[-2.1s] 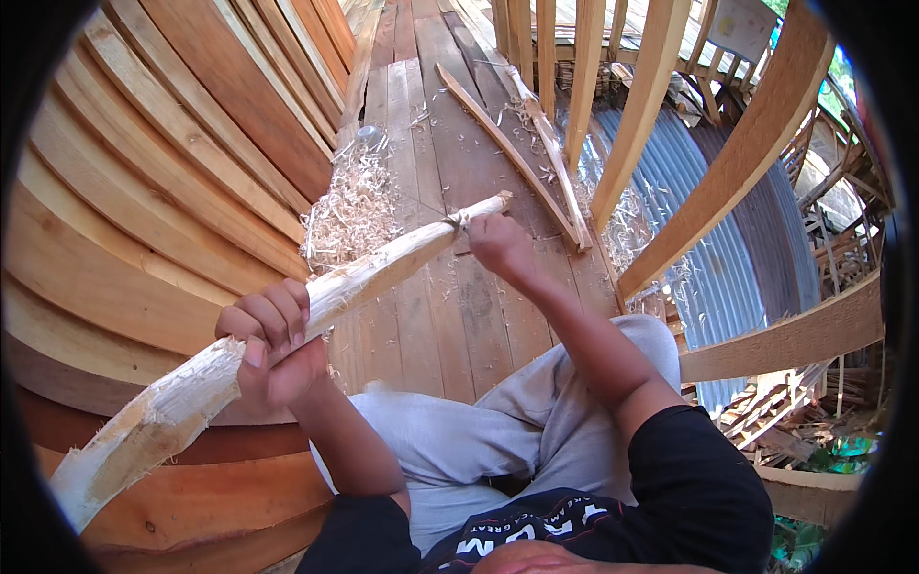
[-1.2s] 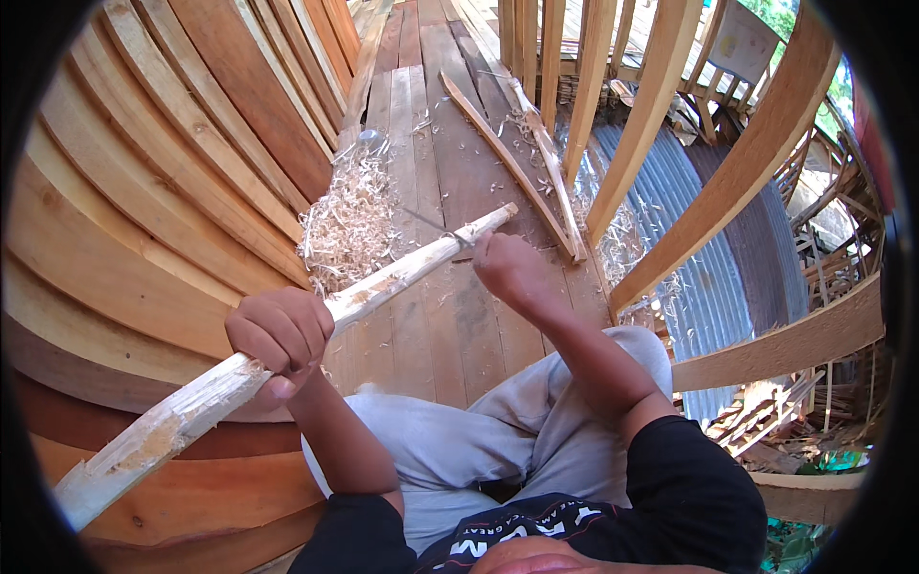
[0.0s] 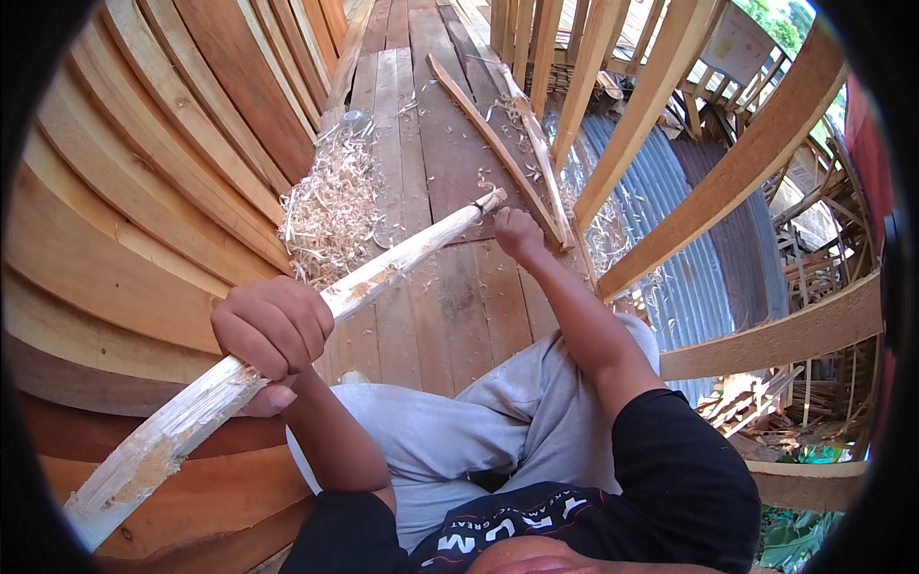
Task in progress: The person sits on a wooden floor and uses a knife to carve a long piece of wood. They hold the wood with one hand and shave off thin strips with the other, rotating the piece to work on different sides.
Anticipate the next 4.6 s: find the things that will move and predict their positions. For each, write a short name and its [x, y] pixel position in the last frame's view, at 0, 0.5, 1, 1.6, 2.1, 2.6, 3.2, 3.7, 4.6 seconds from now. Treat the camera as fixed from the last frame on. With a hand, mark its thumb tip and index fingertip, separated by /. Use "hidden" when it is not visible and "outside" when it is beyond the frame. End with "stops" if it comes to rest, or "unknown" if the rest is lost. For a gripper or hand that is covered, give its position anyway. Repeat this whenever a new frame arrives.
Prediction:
long pale carved wooden stick: [345, 296] [324, 300] [332, 277] [311, 284] [307, 284] [307, 284] [319, 276] [315, 287] [323, 285]
knife with dark handle: [484, 211] [469, 216] [464, 213] [420, 230] [398, 242] [406, 228] [464, 206] [444, 216] [479, 197]
left hand: [288, 387]/[268, 372] [284, 387]/[266, 374] [261, 352]/[255, 344] [253, 349]/[247, 346] [253, 347]/[248, 344] [256, 349]/[250, 345] [264, 349]/[255, 341] [266, 361]/[254, 354] [273, 367]/[258, 356]
right hand: [489, 211]/[491, 230] [487, 216]/[488, 236] [471, 209]/[473, 232] [442, 222]/[449, 249] [433, 221]/[443, 249] [445, 211]/[454, 238] [478, 198]/[480, 224] [460, 209]/[463, 239] [485, 198]/[483, 222]

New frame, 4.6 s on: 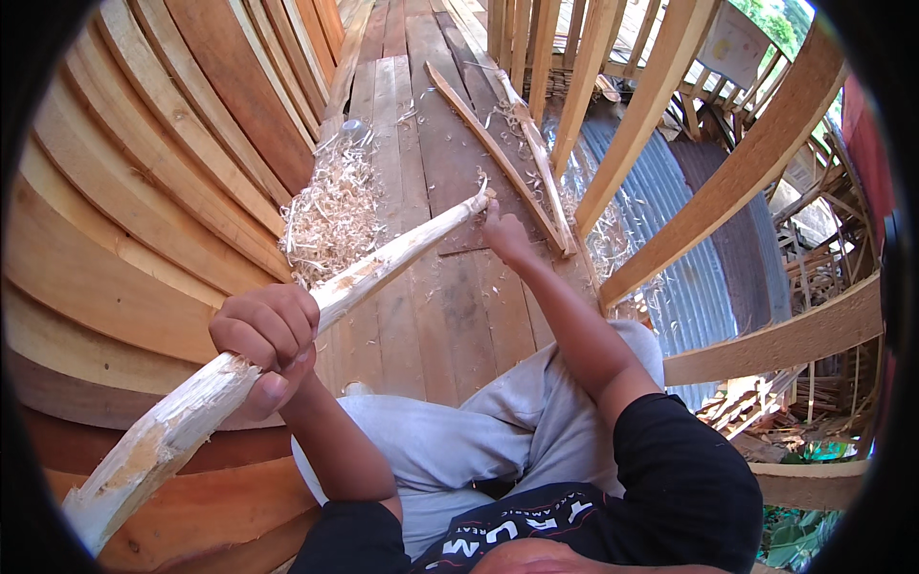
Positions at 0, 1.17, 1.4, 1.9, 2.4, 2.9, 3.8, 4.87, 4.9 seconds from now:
long pale carved wooden stick: [333, 297] [304, 312] [295, 324] [300, 324] [300, 321] [306, 319] stops
knife with dark handle: [487, 202] [461, 210] [456, 219] [466, 225] [478, 193] [519, 174] [514, 233] stops
left hand: [283, 381]/[267, 368] [226, 378]/[231, 372] [204, 386]/[216, 381] [209, 381]/[218, 383] [203, 382]/[215, 382] [203, 378]/[213, 381] [200, 384]/[210, 383] stops
right hand: [493, 204]/[491, 228] [464, 213]/[480, 240] [459, 219]/[483, 244] [463, 220]/[486, 241] [487, 194]/[509, 222] [522, 186]/[515, 193] [531, 228]/[535, 224] [551, 187]/[561, 185] [547, 188]/[557, 185]

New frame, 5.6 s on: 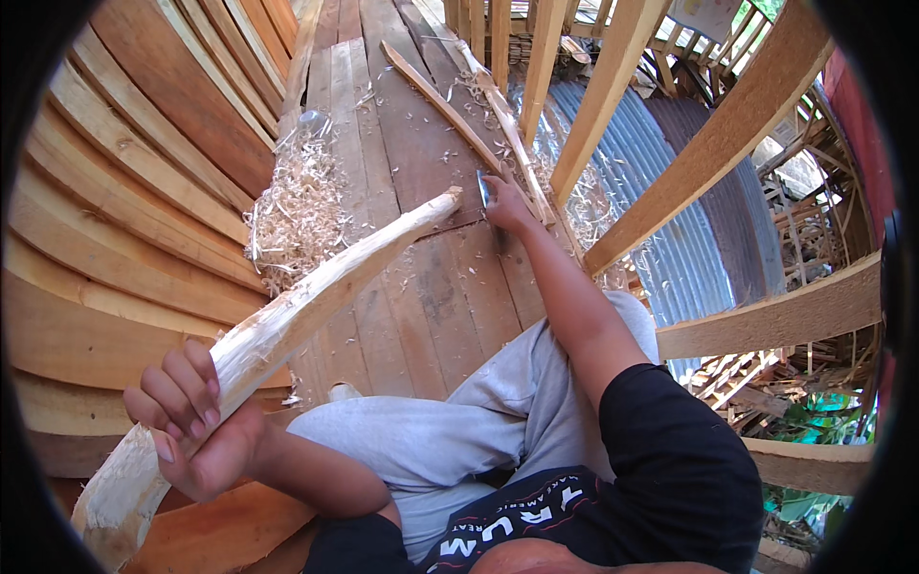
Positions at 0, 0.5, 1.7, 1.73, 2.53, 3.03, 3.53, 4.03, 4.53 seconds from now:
long pale carved wooden stick: [261, 340] [267, 335] [260, 345] [263, 343] [262, 342] [255, 349] [220, 366] [185, 515] [142, 171]
knife with dark handle: [487, 204] [487, 204] [487, 204] [487, 204] [487, 204] [488, 205] [482, 210] [489, 219] [488, 224]
left hand: [164, 438]/[173, 428] [158, 439]/[173, 433] [165, 439]/[172, 427] [165, 439]/[172, 428] [165, 438]/[174, 429] [169, 435]/[176, 426] [238, 446]/[114, 326] unknown
right hand: [496, 202]/[487, 178] [486, 194]/[484, 177] [507, 168]/[496, 149] [505, 172]/[492, 152] [497, 183]/[483, 165] [488, 212]/[490, 209] [489, 228]/[495, 223] [483, 238]/[490, 252] [483, 240]/[489, 256]

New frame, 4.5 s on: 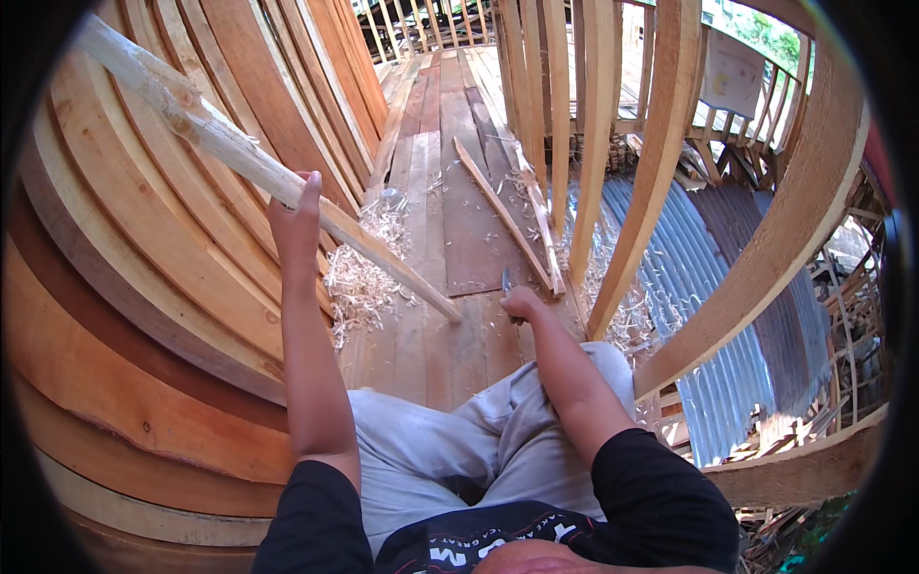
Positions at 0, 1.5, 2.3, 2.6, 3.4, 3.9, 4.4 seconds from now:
long pale carved wooden stick: [287, 189] [340, 167] [284, 186] [296, 266] [330, 260] [326, 263] [318, 267]
knife with dark handle: [507, 288] [490, 310] [468, 261] [448, 261] [456, 289] [444, 289] [433, 285]
left hand: [317, 176]/[309, 179] [390, 197]/[387, 204] [344, 204]/[342, 201] [314, 256]/[312, 254] [321, 255]/[323, 256] [333, 260]/[330, 258] [320, 261]/[318, 259]
right hand: [506, 304]/[511, 318] [497, 322]/[505, 336] [474, 272]/[478, 279] [458, 276]/[463, 273] [465, 295]/[468, 320] [458, 284]/[465, 303] [449, 280]/[454, 300]

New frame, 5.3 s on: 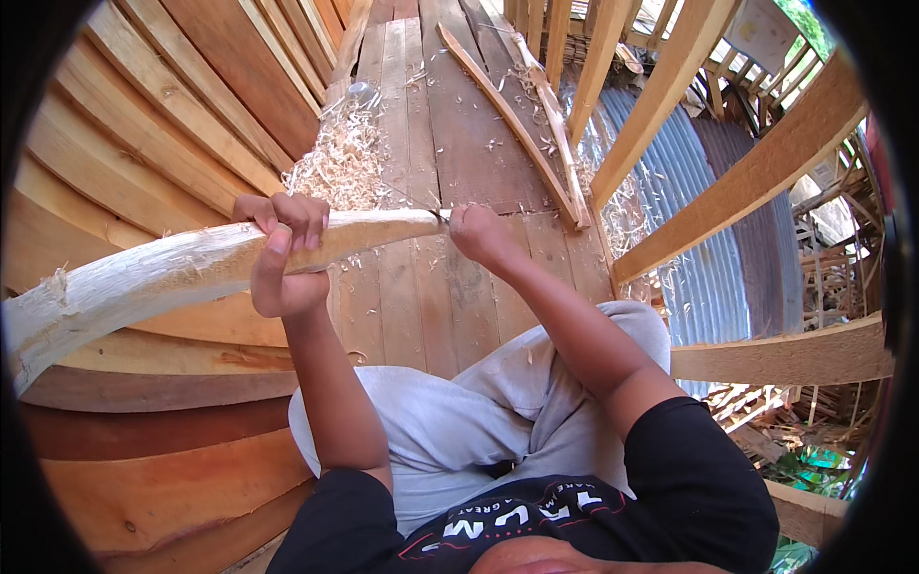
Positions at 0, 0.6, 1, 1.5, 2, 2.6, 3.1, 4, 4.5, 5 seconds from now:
long pale carved wooden stick: [258, 248] [258, 254] [263, 247] [265, 242] [278, 230] [283, 238] stops
knife with dark handle: [439, 217] [433, 218] [470, 221] [477, 189] [499, 243] stops
left hand: [280, 238]/[269, 227] [271, 240]/[261, 230] [279, 241]/[269, 228] [261, 235]/[256, 226] stops
right hand: [459, 204]/[462, 225] [453, 210]/[458, 230] [480, 215]/[488, 227] [489, 185]/[496, 206] [508, 329]/[528, 314] [497, 347]/[500, 345] [501, 361]/[500, 353] [512, 295]/[517, 289] [511, 245]/[521, 238] [445, 292]/[444, 284]

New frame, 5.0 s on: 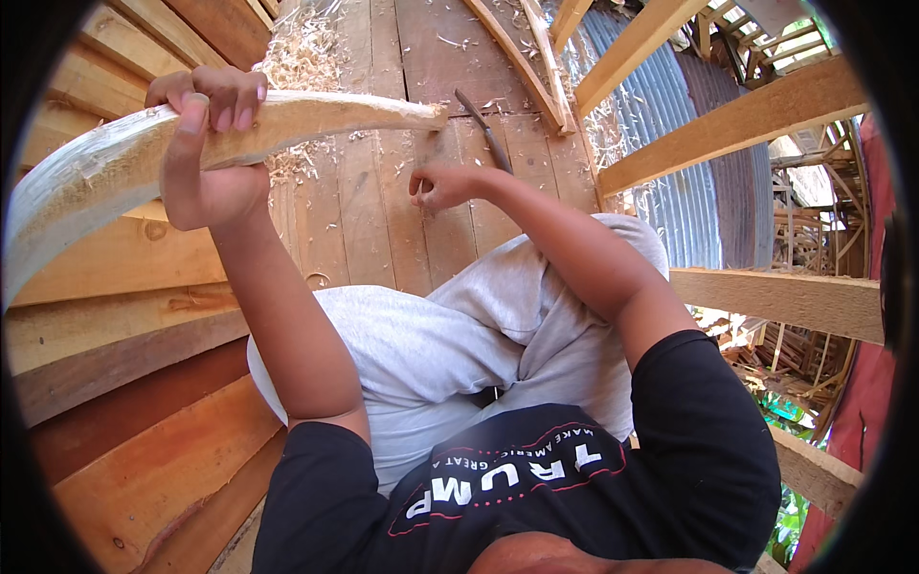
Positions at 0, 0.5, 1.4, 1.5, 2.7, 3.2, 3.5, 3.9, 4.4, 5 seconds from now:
long pale carved wooden stick: [213, 135] [216, 133] [217, 134] [215, 135] [208, 137] [205, 141] [207, 138] [204, 142] [197, 144] [160, 159]
left hand: [194, 121]/[191, 107] [193, 124]/[190, 110] [194, 123]/[189, 112] [195, 123]/[189, 111] [197, 126]/[191, 113] [201, 126]/[191, 115] [198, 128]/[189, 117] [200, 127]/[192, 118] [203, 124]/[195, 115] [215, 115]/[205, 111]
right hand: [417, 201]/[416, 192] [420, 272]/[426, 273] [446, 181]/[410, 179] [444, 182]/[410, 182] [440, 177]/[412, 184] [475, 138]/[455, 130] [468, 125]/[446, 104] [469, 123]/[453, 104] [481, 121]/[464, 107] [493, 153]/[497, 146]

